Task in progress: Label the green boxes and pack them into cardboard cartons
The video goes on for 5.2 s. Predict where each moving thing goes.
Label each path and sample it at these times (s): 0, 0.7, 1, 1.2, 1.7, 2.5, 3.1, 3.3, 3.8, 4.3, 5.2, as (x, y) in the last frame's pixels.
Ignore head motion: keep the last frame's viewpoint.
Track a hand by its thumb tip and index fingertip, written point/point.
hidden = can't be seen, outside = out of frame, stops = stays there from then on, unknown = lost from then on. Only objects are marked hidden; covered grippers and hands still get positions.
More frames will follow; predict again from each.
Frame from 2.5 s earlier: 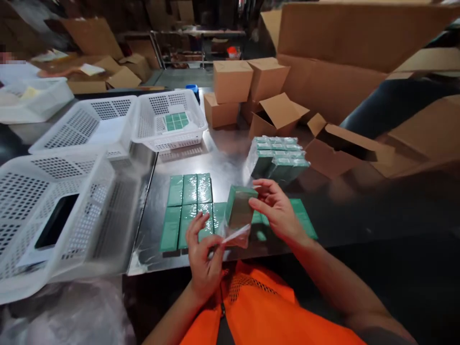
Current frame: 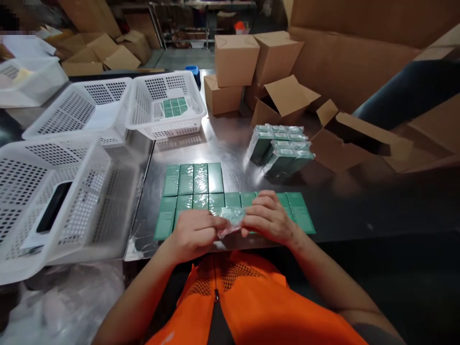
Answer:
green box: (232, 219) (231, 239) (230, 210) (224, 204) (216, 193) (230, 196) (230, 176) stops
green box: hidden hidden hidden hidden hidden hidden hidden hidden (266, 171) (219, 210) (224, 211)
clear plastic wrapper: hidden hidden hidden hidden hidden (214, 209) (187, 278) (208, 292) hidden hidden hidden
left hand: (220, 229)/(219, 239) (218, 238)/(227, 248) (209, 217)/(217, 225) (200, 209)/(215, 215) (202, 202)/(209, 203) (214, 213)/(209, 218) (184, 292)/(188, 262) (206, 328)/(186, 316) (209, 224)/(221, 222) (224, 216)/(219, 195) (213, 225)/(213, 234)
right hand: (238, 226)/(242, 223) (256, 248)/(257, 241) (234, 226)/(241, 217) (232, 215)/(239, 208) (221, 207)/(228, 201) (234, 200)/(234, 183) (227, 164)/(228, 162) (243, 156)/(244, 140) (270, 180)/(280, 168) (225, 222)/(225, 196) (229, 227)/(237, 217)

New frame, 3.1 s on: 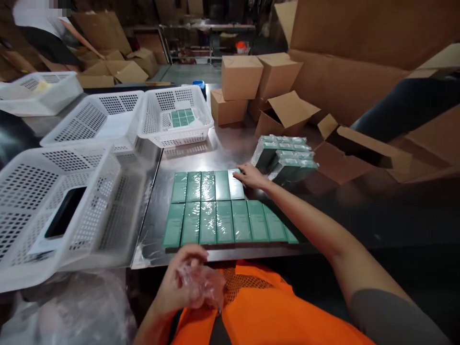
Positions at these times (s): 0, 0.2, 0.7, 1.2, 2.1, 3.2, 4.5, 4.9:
green box: hidden hidden (273, 180) (229, 218) (235, 219) (227, 229) (251, 185) (251, 184)
clear plastic wrapper: (201, 286) (220, 301) hidden hidden hidden hidden hidden hidden
clear plastic wrapper: hidden hidden hidden hidden hidden hidden (222, 296) (224, 272)
left hand: (199, 299)/(200, 270) (221, 339)/(198, 328) (220, 232)/(230, 230) (234, 224)/(228, 203) (225, 232)/(225, 241) (215, 237)/(219, 238) (235, 313)/(228, 287) (228, 263)/(234, 254)
right hand: (233, 173)/(233, 170) (249, 165)/(250, 151) (276, 189)/(286, 177) (236, 229)/(236, 204) (241, 235)/(246, 225) (230, 246)/(242, 237) (248, 176)/(243, 166) (308, 185)/(306, 174)

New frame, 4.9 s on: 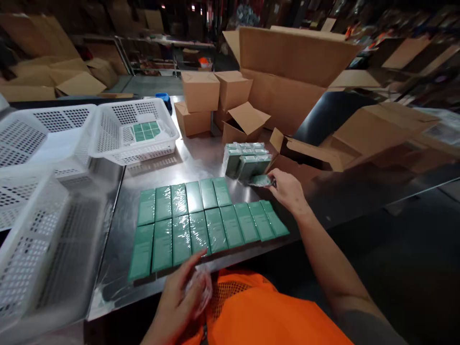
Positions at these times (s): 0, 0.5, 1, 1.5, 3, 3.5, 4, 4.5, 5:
green box: (262, 180) (207, 222) (204, 222) (209, 226) (233, 188) stops
green box: hidden hidden hidden hidden (246, 173) (195, 223) (208, 228) (202, 227) (203, 229)
left hand: (203, 277)/(209, 266) (207, 227)/(205, 214) (199, 234)/(200, 222) (197, 238)/(202, 227) (197, 253)/(197, 253) (197, 231)/(188, 213) (195, 241)/(200, 241) (198, 238)/(195, 238) (193, 244)/(195, 240)
right hand: (269, 184)/(267, 174) (214, 245)/(213, 210) (206, 232)/(204, 217) (205, 241)/(201, 220) (254, 177)/(253, 165) (209, 235)/(208, 205) (214, 242)/(216, 234) (209, 245)/(217, 232) (210, 232)/(215, 239)

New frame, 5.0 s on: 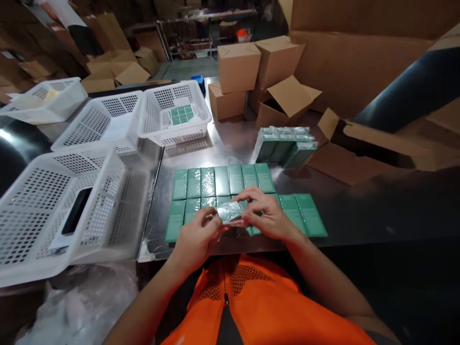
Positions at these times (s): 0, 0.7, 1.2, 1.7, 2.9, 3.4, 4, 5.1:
green box: (230, 213) (234, 219) (236, 219) (236, 219) (234, 220) (247, 218) (288, 173) (285, 178)
green box: (301, 154) (301, 154) (301, 154) (301, 154) (301, 154) (301, 154) (301, 154) (293, 161)
clear plastic wrapper: hidden hidden hidden hidden hidden (240, 243) (253, 293) hidden
left hand: (220, 224)/(221, 221) (221, 231)/(225, 232) (232, 235)/(218, 213) (233, 232)/(228, 210) (233, 229)/(233, 216) (237, 241)/(235, 232) (255, 339)/(259, 279) unknown
right hand: (237, 216)/(242, 224) (236, 227)/(235, 213) (241, 234)/(240, 198) (245, 231)/(245, 203) (248, 221)/(247, 202) (251, 224)/(239, 208) (291, 159)/(293, 158) (301, 175)/(309, 161)

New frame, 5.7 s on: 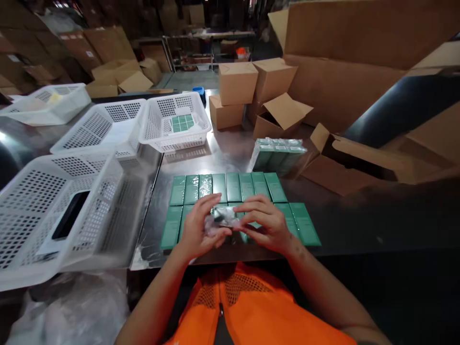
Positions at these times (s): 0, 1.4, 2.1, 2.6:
green box: (226, 218) (233, 232) (236, 214) (232, 200)
left hand: (228, 225)/(223, 201) (213, 239)/(213, 241) (199, 220)/(215, 224) (208, 213)/(219, 212)
right hand: (238, 224)/(240, 225) (243, 247)/(251, 240) (253, 227)/(244, 231) (244, 219)/(241, 218)

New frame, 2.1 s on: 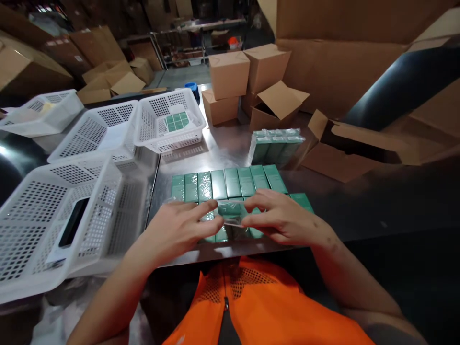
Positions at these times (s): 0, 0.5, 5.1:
green box: (232, 211) (228, 197) (316, 179)
left hand: (198, 219)/(215, 222) (208, 212)/(219, 209) (235, 240)/(240, 243)
right hand: (252, 223)/(243, 227) (243, 215)/(241, 214) (294, 227)/(274, 204)

